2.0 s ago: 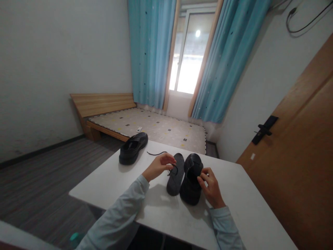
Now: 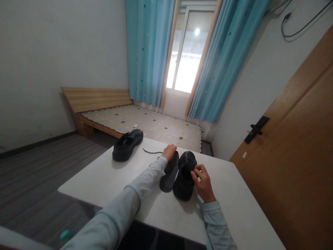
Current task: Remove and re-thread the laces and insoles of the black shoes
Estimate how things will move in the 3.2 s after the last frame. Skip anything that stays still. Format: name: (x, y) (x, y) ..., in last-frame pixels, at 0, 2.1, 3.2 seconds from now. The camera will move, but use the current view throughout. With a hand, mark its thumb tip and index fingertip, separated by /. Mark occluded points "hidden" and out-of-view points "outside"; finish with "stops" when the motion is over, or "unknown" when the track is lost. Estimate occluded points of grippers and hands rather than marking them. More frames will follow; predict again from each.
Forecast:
gray insole: (170, 172) (172, 185) (170, 195)
left hand: (173, 151)/(177, 150) (186, 156)/(185, 155) (189, 168)/(191, 168)

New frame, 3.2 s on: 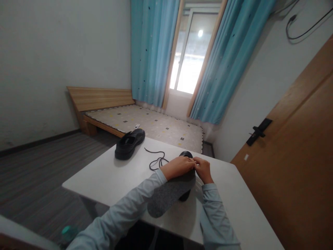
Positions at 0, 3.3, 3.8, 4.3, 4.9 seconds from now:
black shoe: (187, 182) (180, 181) (181, 179) (180, 179) (184, 172)

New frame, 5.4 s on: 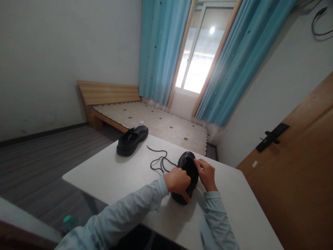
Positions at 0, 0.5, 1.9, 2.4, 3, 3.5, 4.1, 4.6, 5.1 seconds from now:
black shoe: (188, 174) (188, 174) (188, 174) (187, 176) (185, 181) (184, 179) (184, 180) stops
left hand: (193, 205)/(183, 186) (190, 202)/(184, 185) (190, 202)/(186, 185) (188, 205)/(183, 188) (178, 143)/(178, 144) (166, 161)/(162, 157) (172, 151)/(172, 151) (179, 157)/(179, 157) (179, 157)/(180, 158)
right hand: (195, 160)/(194, 167) (194, 160)/(194, 168) (194, 160)/(194, 168) (194, 160)/(193, 167) (193, 161)/(189, 162) (190, 164)/(186, 160) stops

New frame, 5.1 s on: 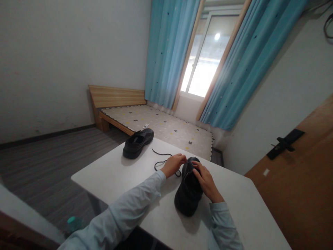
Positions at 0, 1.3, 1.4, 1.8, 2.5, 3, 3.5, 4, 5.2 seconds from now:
left hand: (185, 162)/(186, 162) (187, 162)/(189, 161) (187, 162)/(189, 161) (187, 163)/(190, 163) (192, 164)/(195, 164) (193, 164)/(193, 166) (195, 166)/(196, 166) (199, 170)/(200, 169) (200, 170)/(202, 169)
right hand: (194, 169)/(192, 163) (193, 166)/(190, 163) (193, 166)/(190, 163) (193, 166)/(192, 167) (200, 164)/(198, 165) (201, 168)/(203, 164) (207, 172)/(206, 168) (207, 173)/(205, 171) (206, 170)/(206, 171)

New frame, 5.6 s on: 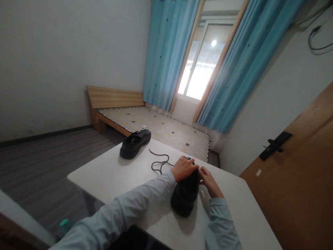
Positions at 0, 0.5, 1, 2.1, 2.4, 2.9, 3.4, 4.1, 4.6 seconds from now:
black shoelace: (161, 164) (162, 164) (167, 164) (167, 167) (169, 166) (190, 164) (193, 166) (164, 168) (165, 167)
left hand: (195, 169)/(195, 169) (195, 167)/(195, 166) (195, 166)/(194, 164) (153, 150)/(151, 150) (167, 148)/(166, 147) (190, 161)/(193, 160) (191, 166)/(195, 165) (195, 168)/(194, 167) (194, 159)/(191, 160)
right hand: (196, 168)/(199, 174) (201, 168)/(204, 173) (234, 172)/(237, 176) (208, 163)/(207, 166) (203, 163)/(201, 165) (201, 163)/(199, 165) (200, 163)/(199, 165) (195, 164)/(195, 164) (188, 169)/(197, 159)

